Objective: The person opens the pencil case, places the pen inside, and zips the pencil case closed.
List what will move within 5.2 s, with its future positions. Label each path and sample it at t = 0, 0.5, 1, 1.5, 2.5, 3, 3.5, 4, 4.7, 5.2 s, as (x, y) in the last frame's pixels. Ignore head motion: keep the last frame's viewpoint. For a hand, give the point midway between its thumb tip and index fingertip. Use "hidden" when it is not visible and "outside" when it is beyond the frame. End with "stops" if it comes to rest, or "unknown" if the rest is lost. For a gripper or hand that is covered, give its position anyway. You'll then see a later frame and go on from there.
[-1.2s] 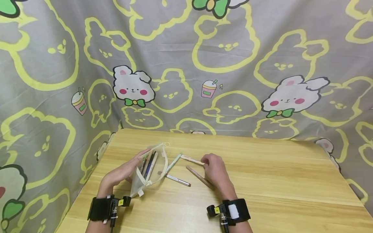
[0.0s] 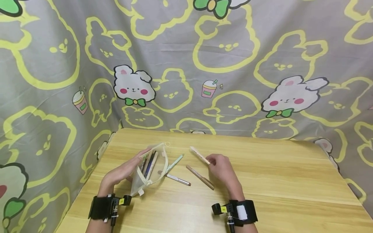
cream pen: (201, 157) (186, 159) (168, 160) (159, 160) (152, 165) stops
tan brown pen: (200, 177) (200, 177) (200, 177) (200, 177) (200, 177) (200, 177) (199, 172) (198, 172) (196, 164) (195, 162)
right hand: (212, 163) (195, 167) (180, 168) (166, 165) (198, 162) (210, 171) (205, 176) (204, 177) (201, 170) (200, 168)

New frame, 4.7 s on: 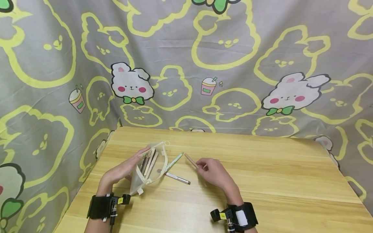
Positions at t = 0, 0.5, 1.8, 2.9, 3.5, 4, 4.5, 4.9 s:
tan brown pen: (195, 164) (194, 163) (182, 165) (153, 164) stops
mint green pen: (174, 162) (174, 162) (174, 162) hidden (173, 163) (172, 164) (173, 166) (181, 159)
right hand: (201, 169) (200, 166) (187, 166) (159, 160) (178, 163) (176, 166) (177, 166) (185, 160)

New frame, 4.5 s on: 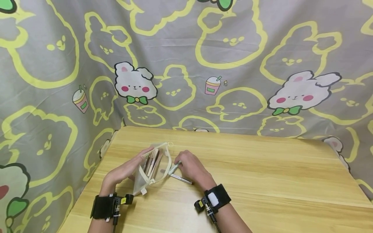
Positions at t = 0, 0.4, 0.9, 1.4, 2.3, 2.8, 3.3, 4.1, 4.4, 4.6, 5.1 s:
mint green pen: (176, 166) (184, 159) (194, 158) (193, 155) (190, 159) (183, 162) (179, 165) (157, 162) (154, 165) stops
right hand: (181, 166) (189, 161) (196, 159) (196, 158) (193, 157) (185, 161) (182, 163) (165, 158) (169, 158) (177, 158) (182, 172)

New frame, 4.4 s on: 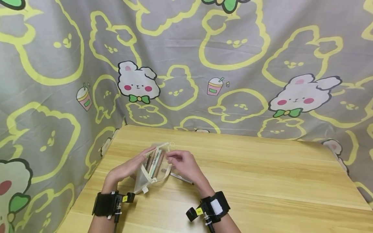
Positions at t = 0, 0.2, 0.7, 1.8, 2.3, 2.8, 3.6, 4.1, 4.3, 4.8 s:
white marker with brown cap: (181, 178) (181, 178) (181, 178) (181, 177) (187, 176) (187, 172) (181, 166) (173, 162) (167, 162) (156, 164)
right hand: (171, 158) (178, 157) (183, 171) (186, 180) (196, 180) (196, 178) (188, 170) (176, 164) (170, 162) (170, 157)

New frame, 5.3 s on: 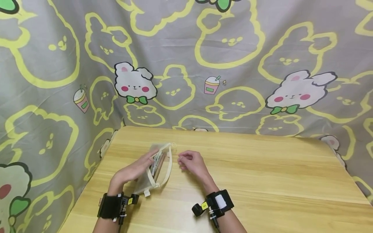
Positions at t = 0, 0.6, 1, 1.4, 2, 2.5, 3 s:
translucent mesh pencil case: (155, 170) (154, 171) (154, 171) (154, 171) (153, 174) (152, 182) (153, 181)
left hand: (159, 154) (160, 153) (154, 141) (163, 142) (172, 147) (171, 152) (172, 150)
right hand: (183, 157) (188, 152) (185, 150) (180, 146) (176, 150) (174, 153) (170, 176)

